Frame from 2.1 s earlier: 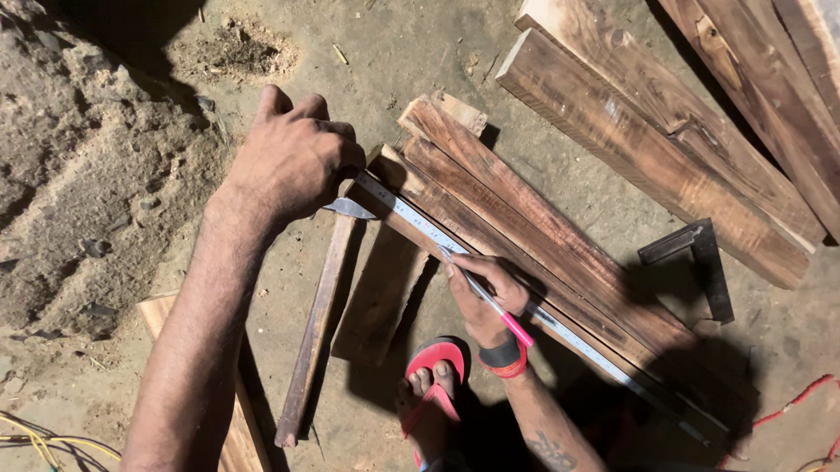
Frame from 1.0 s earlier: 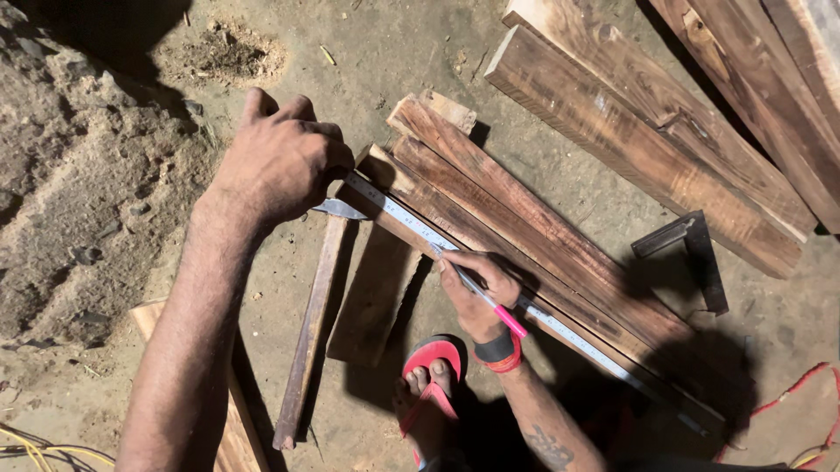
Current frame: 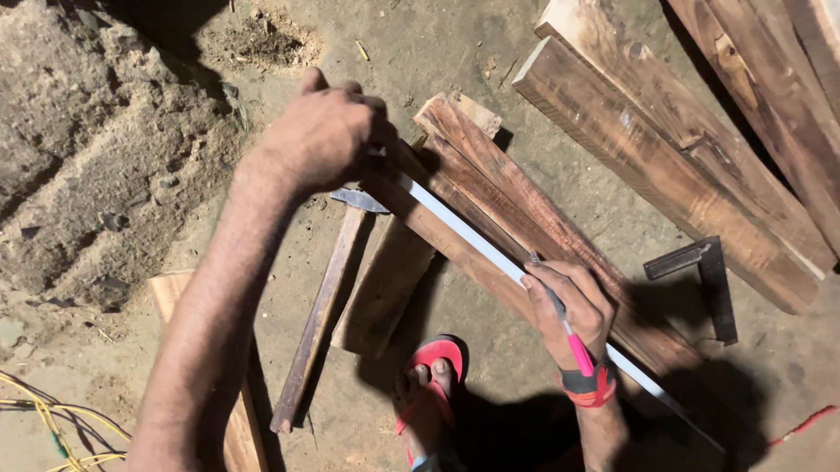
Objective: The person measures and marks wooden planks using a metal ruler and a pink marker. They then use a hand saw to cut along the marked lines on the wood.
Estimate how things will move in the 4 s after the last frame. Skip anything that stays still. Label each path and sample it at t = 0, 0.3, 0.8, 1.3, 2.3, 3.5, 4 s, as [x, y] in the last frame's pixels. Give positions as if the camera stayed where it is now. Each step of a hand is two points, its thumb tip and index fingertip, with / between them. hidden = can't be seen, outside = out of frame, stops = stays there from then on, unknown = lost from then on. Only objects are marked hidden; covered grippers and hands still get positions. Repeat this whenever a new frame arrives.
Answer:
blue tape measure with metal blade: [449, 219] [441, 214] [424, 196] [402, 185] [408, 183] [421, 197] [419, 197]
pink-capped marker pen: [566, 325] [553, 320] [536, 281] [512, 266] stops
left hand: [384, 159]/[371, 167] [368, 149]/[361, 153] [365, 141]/[357, 147] [336, 126]/[334, 126] [343, 115]/[337, 114] [337, 127]/[342, 136] [346, 137]/[365, 137]
right hand: [531, 279]/[533, 265] [519, 277]/[520, 263] [486, 246]/[486, 234] [459, 239]/[461, 226] stops

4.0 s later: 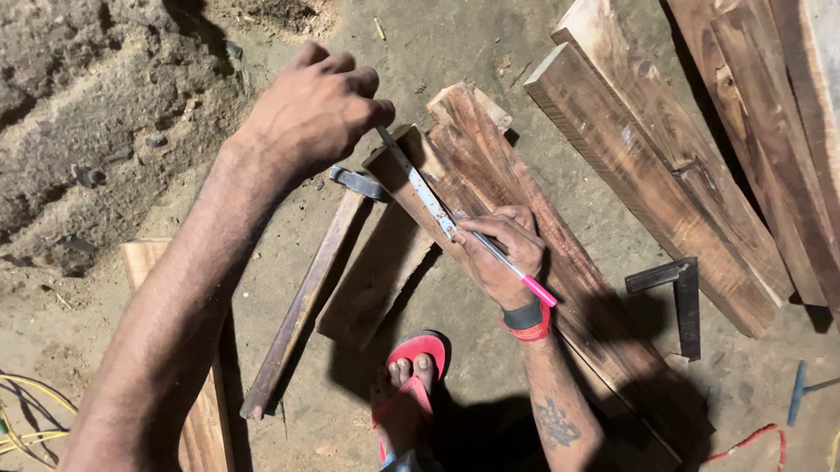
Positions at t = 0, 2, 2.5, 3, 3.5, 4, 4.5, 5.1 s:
blue tape measure with metal blade: [420, 187] [445, 317] [445, 317] [445, 317] [445, 317] hidden hidden hidden
pink-capped marker pen: [513, 269] [462, 340] [423, 338] [390, 337] [361, 336] [516, 383] [448, 305] [416, 287]
hand saw with white handle: hidden hidden hidden hidden hidden outside [573, 195] [539, 238]
left hand: [357, 115]/[376, 119] [462, 350]/[454, 340] unknown
right hand: [457, 233]/[465, 221] [578, 377]/[592, 361] outside outside outside outside [471, 380]/[467, 364] [549, 220]/[630, 180]

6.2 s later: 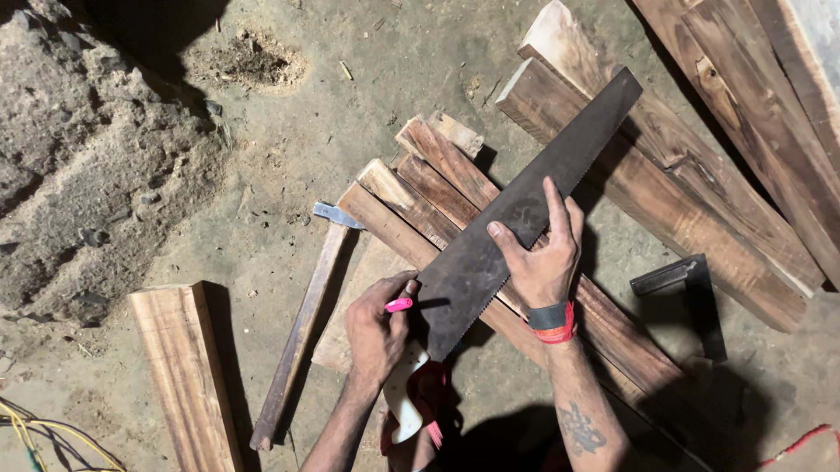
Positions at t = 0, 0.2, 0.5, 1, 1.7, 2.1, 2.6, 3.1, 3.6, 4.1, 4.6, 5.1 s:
pink-capped marker pen: [399, 304] [398, 305] [399, 304] [401, 306] [404, 307] [405, 311] [405, 311] [404, 311] [404, 310] [404, 308] [404, 306] [426, 248]
hand saw with white handle: [499, 236] [498, 235] [496, 237] [496, 236] [493, 234] [493, 232] [492, 231] [492, 230] [492, 229] [492, 231] [491, 230] [510, 222]
left hand: [406, 291]/[410, 276] [407, 290]/[410, 275] [407, 290]/[409, 275] [407, 294]/[409, 277] [406, 298]/[410, 276] [404, 305]/[410, 277] [402, 307]/[410, 275] [402, 307]/[409, 276] [402, 306]/[410, 276] [403, 304]/[410, 276] [403, 297]/[408, 275] [475, 216]/[472, 197]
right hand: [490, 229]/[549, 180] [490, 228]/[549, 179] [490, 226]/[548, 177] [485, 221]/[543, 167] [484, 222]/[541, 166] [477, 226]/[541, 167] [477, 227]/[542, 168] [476, 225]/[542, 166] [475, 226]/[541, 169] [478, 226]/[513, 190] [439, 276]/[522, 186] [442, 274]/[524, 188]

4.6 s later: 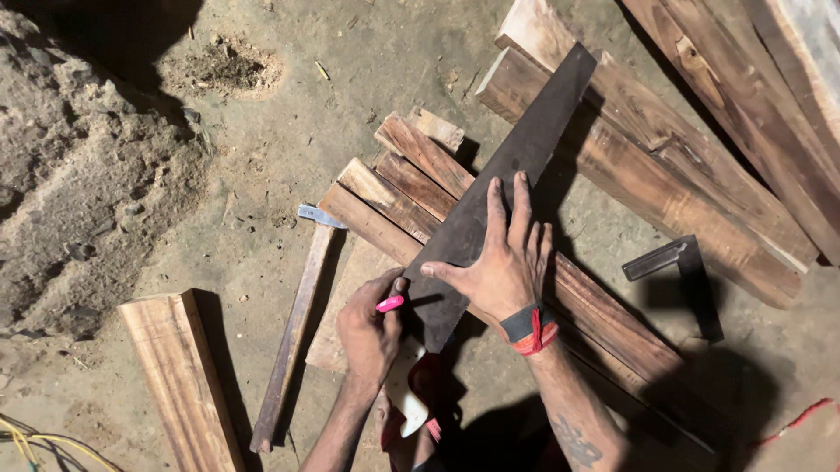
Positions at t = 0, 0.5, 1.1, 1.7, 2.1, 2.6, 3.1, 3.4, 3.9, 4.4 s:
pink-capped marker pen: [391, 303] [406, 244] [420, 255] [378, 308] [420, 250] [413, 256] [406, 251] [439, 218] [357, 326] [437, 227]
hand saw with white handle: [472, 223] [490, 214] [488, 213] stops
left hand: [390, 294]/[393, 272] [451, 210]/[449, 191] [450, 231]/[456, 203] [416, 281]/[423, 256] [453, 230]/[452, 209] [443, 239]/[445, 218] [434, 248]/[439, 223] [458, 212]/[470, 182] [391, 297]/[402, 273] [450, 215]/[467, 189]

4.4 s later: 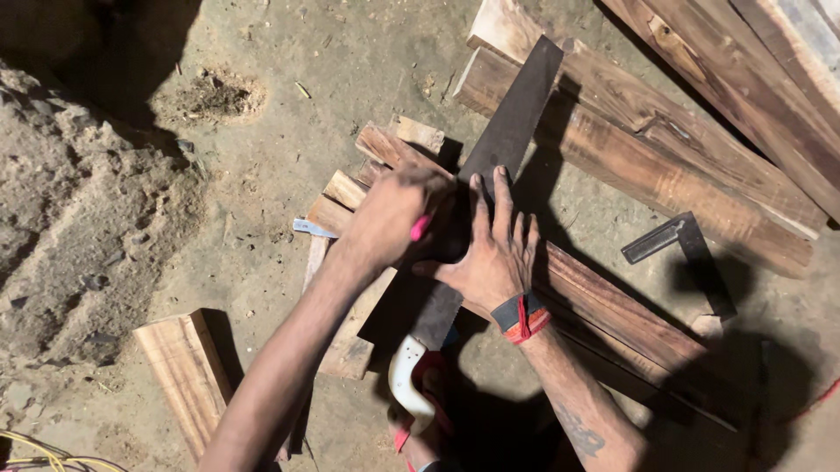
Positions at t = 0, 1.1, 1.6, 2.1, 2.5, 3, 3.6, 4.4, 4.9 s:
pink-capped marker pen: [421, 227] [382, 296] [379, 293] [380, 291] [378, 292] [380, 291] [379, 291] [382, 243] [400, 253]
left hand: [432, 214]/[447, 188] [382, 300]/[386, 273] [380, 296]/[384, 272] [379, 296]/[383, 271] [378, 299]/[382, 271] [378, 298]/[383, 272] [380, 292]/[381, 269] [424, 198]/[418, 178] [420, 240]/[425, 207]
right hand: [416, 270]/[481, 175] [421, 246]/[474, 178] [414, 245]/[470, 174] [414, 244]/[469, 174] [413, 243]/[470, 174] [412, 245]/[469, 174] [407, 253]/[469, 173] [405, 261]/[473, 173] [411, 260]/[475, 174]

